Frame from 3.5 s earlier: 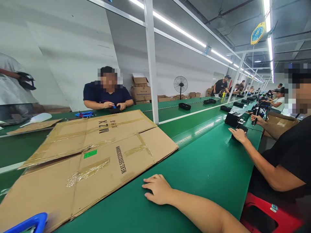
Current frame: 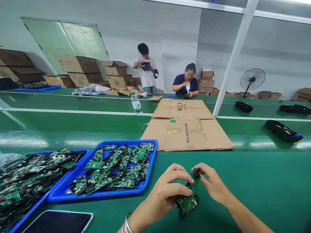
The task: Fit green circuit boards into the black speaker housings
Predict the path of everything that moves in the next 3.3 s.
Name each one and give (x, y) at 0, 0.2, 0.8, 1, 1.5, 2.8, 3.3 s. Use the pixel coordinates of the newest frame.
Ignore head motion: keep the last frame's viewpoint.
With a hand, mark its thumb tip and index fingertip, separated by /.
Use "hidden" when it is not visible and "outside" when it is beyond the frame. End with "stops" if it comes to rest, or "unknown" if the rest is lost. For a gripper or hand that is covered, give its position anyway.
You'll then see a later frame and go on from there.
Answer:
green circuit board: (190, 186) (194, 189) (194, 183) (194, 182) (196, 183) (194, 193) (195, 210)
green circuit board: (191, 204) (192, 205) (188, 208) (188, 207) (190, 205) (200, 201) (204, 196)
left hand: (186, 189)/(193, 198) (184, 188)/(197, 201) (187, 191)/(198, 191) (186, 191)/(198, 190) (186, 190)/(198, 191) (194, 199)/(195, 200) (195, 212)/(182, 215)

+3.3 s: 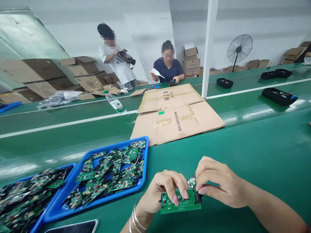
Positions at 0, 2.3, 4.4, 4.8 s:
green circuit board: (181, 201) (182, 183) (75, 171) (106, 170)
green circuit board: (191, 183) (131, 150) hidden hidden
black speaker housing: (173, 83) (173, 83) hidden (184, 172)
left hand: (180, 204)/(170, 207) (134, 154)/(133, 153) (69, 170)/(76, 166) (99, 168)/(107, 160)
right hand: (200, 191)/(198, 197) (191, 184)/(189, 181) unknown

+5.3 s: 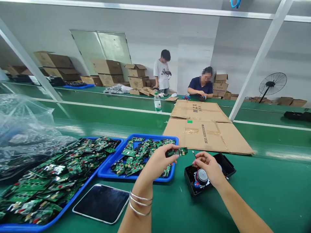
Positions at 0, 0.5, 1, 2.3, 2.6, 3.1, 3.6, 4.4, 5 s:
green circuit board: (177, 152) (190, 162) (190, 162) (188, 164) (195, 182) (210, 173) stops
black speaker housing: (210, 173) (214, 169) (214, 169) (211, 171) (212, 175) (216, 180) stops
left hand: (180, 155)/(181, 149) (191, 165)/(195, 161) (191, 165)/(195, 161) (191, 165)/(196, 156) (195, 173)/(200, 170) (214, 172)/(216, 167) (208, 168)/(212, 164) (206, 169)/(210, 169) (207, 172)/(211, 170)
right hand: (194, 160)/(195, 158) (197, 161)/(195, 165) (196, 161)/(195, 164) (205, 184)/(197, 159) (213, 192)/(204, 160) (225, 197)/(224, 183) (220, 171)/(219, 176) (212, 176)/(211, 181) (212, 177)/(212, 182)

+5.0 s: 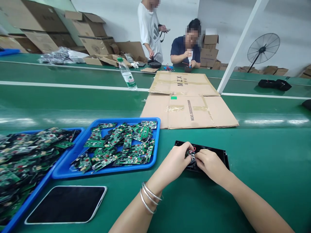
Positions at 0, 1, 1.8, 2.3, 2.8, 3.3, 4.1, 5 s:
left hand: (190, 155)/(195, 153) (193, 159)/(200, 155) (191, 157)/(199, 156) (185, 154)/(188, 153) (187, 158)/(190, 156) (189, 152)/(191, 150) (190, 154)/(193, 151) (195, 155)/(198, 155)
right hand: (196, 158)/(196, 162) (198, 158)/(196, 162) (193, 159)/(194, 160) (203, 160)/(196, 155) (202, 158)/(199, 159) (200, 153)/(197, 156) (195, 157)/(196, 161) (195, 162)/(196, 159)

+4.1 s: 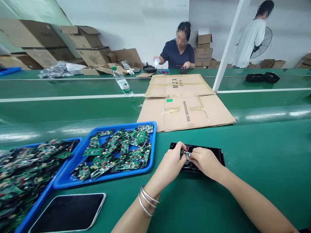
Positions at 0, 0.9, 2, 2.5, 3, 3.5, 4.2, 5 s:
green circuit board: (185, 155) (190, 158) (187, 156) (260, 127) hidden hidden hidden hidden
black speaker housing: (197, 159) (197, 159) (196, 161) (269, 143) (273, 142) (265, 138) hidden hidden
black speaker housing: (183, 71) (183, 71) (183, 71) (183, 71) (183, 71) (183, 71) (187, 93) (181, 135)
green circuit board: hidden hidden hidden hidden (141, 136) (138, 127) (128, 134) (135, 143)
left hand: (185, 155)/(187, 153) (188, 156)/(192, 156) (185, 145)/(182, 152) (147, 138)/(147, 139) (143, 142)/(141, 137) (134, 136)/(132, 124) (115, 148)/(115, 139) (122, 156)/(124, 145)
right hand: (190, 158)/(191, 162) (190, 163)/(191, 160) (201, 179)/(188, 148) (263, 143)/(269, 133) (267, 126)/(279, 122) (198, 123)/(199, 119) (188, 104)/(187, 100) (194, 145)/(185, 144)

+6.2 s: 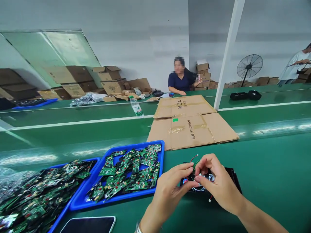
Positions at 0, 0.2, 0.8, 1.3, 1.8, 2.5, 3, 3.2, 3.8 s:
green circuit board: (191, 176) (192, 176) (191, 175) (191, 177) (199, 186) (161, 166) (177, 167) (181, 173) (187, 172)
left hand: (198, 184)/(196, 173) (196, 183)/(197, 172) (196, 181)/(196, 173) (198, 185)/(197, 174) (197, 183)/(196, 177) (163, 147)/(165, 150) (179, 152)/(185, 153) (184, 155)/(189, 156) (186, 157)/(190, 157)
right hand: (197, 175)/(199, 169) (198, 175)/(201, 170) (200, 175)/(204, 177) (200, 174)/(203, 177) (199, 180)/(195, 183) (185, 172)/(182, 164) (186, 168)/(185, 172) (188, 169)/(185, 174) (188, 165)/(192, 172)

